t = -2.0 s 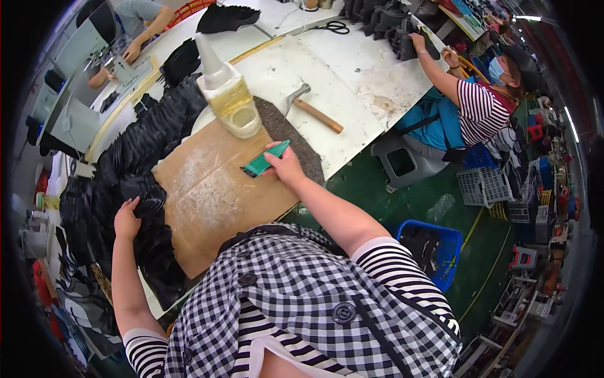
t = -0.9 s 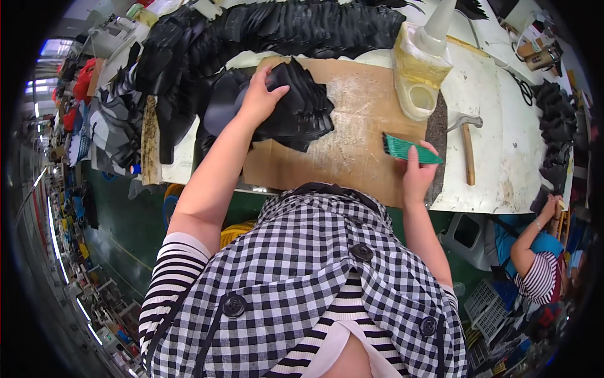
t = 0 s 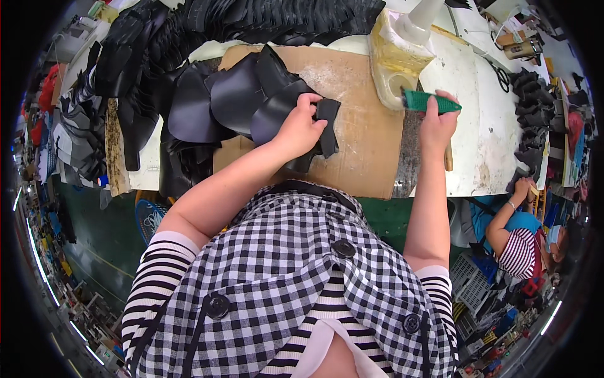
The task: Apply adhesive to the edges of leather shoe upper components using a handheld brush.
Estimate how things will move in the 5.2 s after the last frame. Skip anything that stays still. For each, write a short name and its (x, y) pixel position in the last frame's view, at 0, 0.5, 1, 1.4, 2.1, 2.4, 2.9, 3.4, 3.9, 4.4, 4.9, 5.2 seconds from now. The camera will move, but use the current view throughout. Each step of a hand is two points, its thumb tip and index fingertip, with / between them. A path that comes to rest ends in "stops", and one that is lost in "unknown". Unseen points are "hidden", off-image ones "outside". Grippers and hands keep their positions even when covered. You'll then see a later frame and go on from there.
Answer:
green glue brush: (429, 102) (365, 112) (361, 149) (386, 154) (388, 142) (386, 141) (393, 141) (365, 130) (355, 118) (350, 109) (417, 106) (410, 87)
black leather piece: (294, 123) (304, 130) (302, 129) (311, 135) (311, 135) (311, 135) hidden hidden hidden hidden hidden hidden
black leather piece: hidden hidden hidden hidden (279, 69) (294, 102) (313, 138) hidden hidden hidden hidden hidden
black leather piece: hidden hidden hidden hidden hidden (237, 93) (188, 117) (296, 123) (298, 125) (295, 127) stops
black leather piece: hidden hidden hidden hidden hidden hidden hidden (242, 91) (242, 91) (242, 91) (242, 85) (234, 77)
left hand: (327, 123)/(320, 101) (331, 136)/(324, 116) (326, 143)/(321, 117) (293, 112)/(289, 93) (284, 97)/(285, 87) (323, 112)/(311, 110) (226, 119)/(227, 105) (325, 131)/(316, 124) (325, 143)/(315, 132) (323, 146)/(313, 132) (272, 80)/(250, 73) (230, 61)/(228, 57)
right hand: (428, 95)/(433, 92) (369, 112)/(373, 105) (366, 143)/(365, 135) (387, 149)/(392, 142) (393, 138)/(398, 131) (391, 138)/(395, 131) (397, 138)/(401, 131) (368, 126)/(375, 117) (355, 123)/(357, 115) (353, 105)/(358, 97) (414, 102)/(421, 96) (413, 83)/(418, 77)

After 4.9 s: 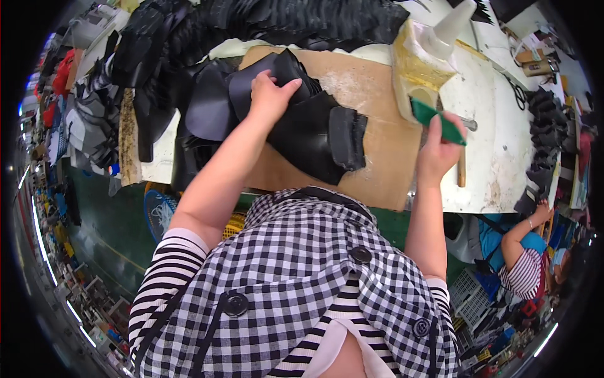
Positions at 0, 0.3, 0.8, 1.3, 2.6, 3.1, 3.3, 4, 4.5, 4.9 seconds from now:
green glue brush: (436, 121) (430, 102) (416, 129) (366, 136) (379, 144) (381, 143) (411, 146) (446, 122) (378, 130) (353, 109)
stack of black leather pieces: (243, 94) (243, 94) (243, 94) (243, 94) (274, 88) (258, 73) (237, 85) stops
black leather piece: (264, 85) (257, 76) (308, 129) (307, 129) (306, 136) (306, 136) (306, 136) (306, 136) hidden hidden
black leather piece: hidden hidden hidden hidden hidden hidden (265, 50) (229, 94) (301, 136) (293, 136)
left hand: (295, 83)/(272, 74) (254, 60)/(252, 56) (336, 136)/(331, 128) (333, 147)/(325, 141) (280, 89)/(302, 73) (260, 48)/(273, 21) (263, 46)/(250, 33) (229, 88)/(226, 78) (326, 134)/(318, 130) (326, 141)/(315, 140)
right hand: (434, 116)/(441, 112) (434, 97)/(439, 92) (421, 124)/(428, 120) (368, 127)/(370, 119) (377, 139)/(388, 132) (381, 141)/(392, 134) (409, 140)/(420, 136) (447, 115)/(455, 113) (378, 123)/(386, 113) (355, 107)/(360, 98)

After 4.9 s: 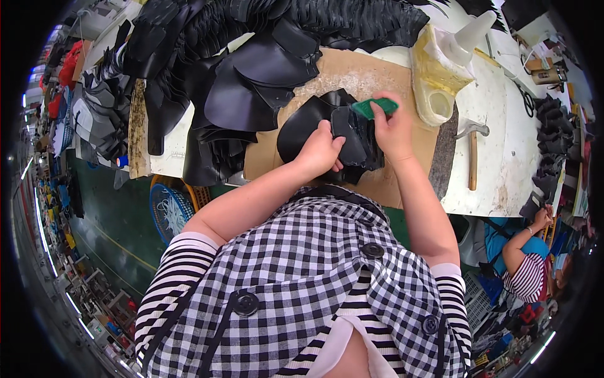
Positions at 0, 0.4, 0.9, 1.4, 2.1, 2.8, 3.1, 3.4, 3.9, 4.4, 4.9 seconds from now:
green glue brush: (374, 109) (375, 136) (439, 129) (451, 106) (422, 133) (367, 140) (396, 143) (435, 129) (439, 135) (423, 136) (353, 123)
black leather piece: (274, 55) (274, 55) (274, 55) (272, 47) (310, 133) (308, 133) (307, 132) (311, 140) (311, 140) hidden hidden
black leather piece: hidden hidden hidden hidden hidden hidden hidden (266, 60) (221, 50) (300, 143) (310, 138)
left hand: (345, 139)/(333, 138) (345, 148)/(336, 137) (329, 112)/(314, 101) (281, 35)/(271, 32) (335, 137)/(329, 126) (336, 143)/(326, 136) (333, 138)/(322, 133) (296, 57)/(282, 61) (208, 46)/(206, 45) (322, 133)/(313, 123) (339, 140)/(327, 131)
right hand: (376, 106)/(381, 97) (378, 129)/(377, 120) (434, 126)/(438, 119) (450, 104)/(457, 100) (422, 126)/(430, 119) (371, 134)/(369, 125) (397, 140)/(401, 130) (435, 125)/(443, 119) (440, 130)/(447, 125) (424, 132)/(433, 123) (356, 123)/(356, 113)

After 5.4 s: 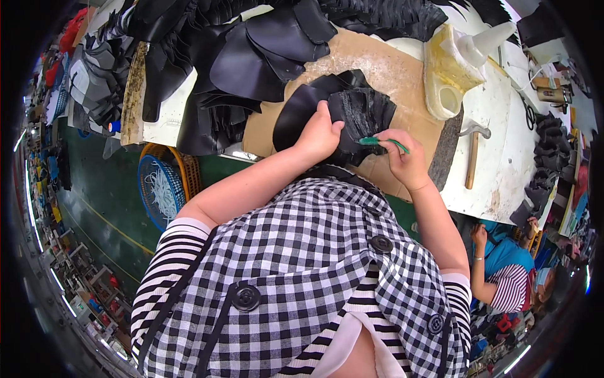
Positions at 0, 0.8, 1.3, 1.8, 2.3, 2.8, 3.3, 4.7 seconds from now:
green glue brush: (382, 144) (391, 138) (440, 116) (421, 134) (421, 130) (427, 133) (428, 143) (460, 137)
black leather piece: (311, 121) (311, 121) (317, 126) (321, 138) (331, 140) (267, 36) outside hidden
black leather piece: hidden hidden hidden hidden hidden hidden (309, 52) (324, 98)
left hand: (341, 123)/(326, 106) (340, 124)/(326, 107) (308, 121)/(319, 96) (339, 109)/(355, 90) (343, 116)/(353, 102) (243, 30)/(243, 15) outside (322, 146)/(332, 123)
right hand: (384, 141)/(381, 134) (384, 133)/(389, 126) (436, 110)/(447, 106) (425, 132)/(431, 126) (424, 128)/(430, 122) (431, 132)/(437, 128) (434, 143)/(440, 142) (462, 133)/(470, 131)

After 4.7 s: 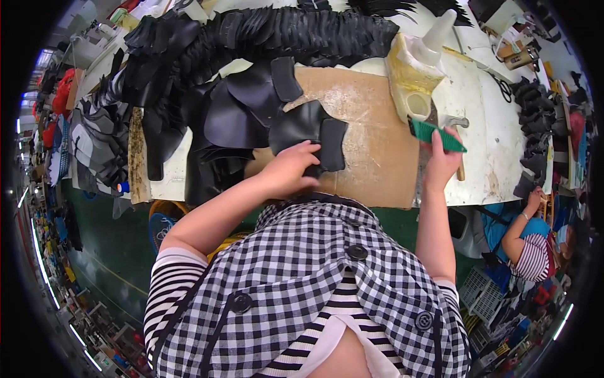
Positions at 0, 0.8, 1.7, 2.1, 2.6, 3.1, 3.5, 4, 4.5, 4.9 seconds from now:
green glue brush: (436, 136) (390, 128) (374, 155) (401, 146) (404, 137) (364, 132) (366, 145) (380, 165) (431, 108) (435, 124)
black leather piece: (308, 134) (321, 138) (321, 135) (323, 140) hidden hidden hidden hidden hidden hidden
black leather piece: (262, 87) (262, 87) (262, 87) (261, 86) (319, 139) (315, 140) (314, 139) (316, 138) (314, 143) (314, 143)
left hand: (313, 178)/(318, 155) (346, 135)/(336, 133) (347, 155)/(336, 148) (285, 78)/(265, 72) (338, 138)/(332, 134) (341, 146)/(329, 140) (342, 155)/(331, 141) (339, 160)/(327, 142) (264, 111)/(242, 89) (261, 104)/(247, 94)
right hand: (436, 131)/(444, 127) (392, 121)/(399, 114) (378, 153)/(381, 145) (401, 143)/(409, 134) (404, 135)/(412, 128) (363, 130)/(367, 123) (368, 142)/(369, 135) (382, 162)/(386, 153) (430, 105)/(437, 101) (435, 117)/(443, 113)

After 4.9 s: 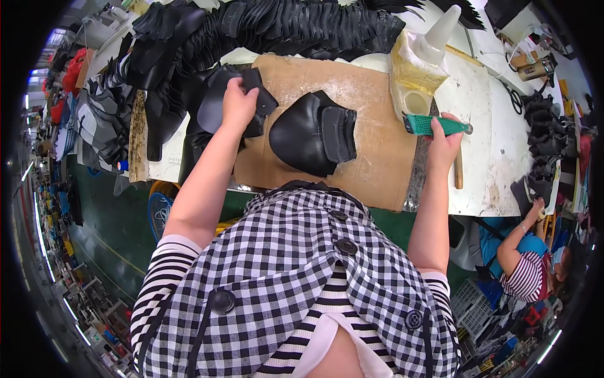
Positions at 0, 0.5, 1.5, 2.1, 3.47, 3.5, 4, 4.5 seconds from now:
green glue brush: (435, 126) (395, 134) (370, 155) (389, 154) (413, 157) (411, 156) (400, 157) (405, 153)
black leather piece: (232, 99) (298, 127) (296, 131) (317, 134) (297, 148) (297, 148) (297, 148) hidden
black leather piece: hidden hidden hidden hidden hidden hidden (205, 89) (297, 124)
left hand: (258, 92)/(245, 82) (325, 131)/(316, 126) (328, 139)/(318, 133) (315, 135)/(311, 126) (308, 139)/(310, 135) (301, 134)/(303, 130) (220, 77)/(213, 76) (322, 128)/(317, 123)
right hand: (436, 118)/(444, 116) (394, 127)/(404, 122) (362, 156)/(366, 149) (389, 149)/(398, 144) (412, 152)/(419, 148) (412, 153)/(419, 148) (404, 153)/(411, 148) (406, 150)/(414, 144)

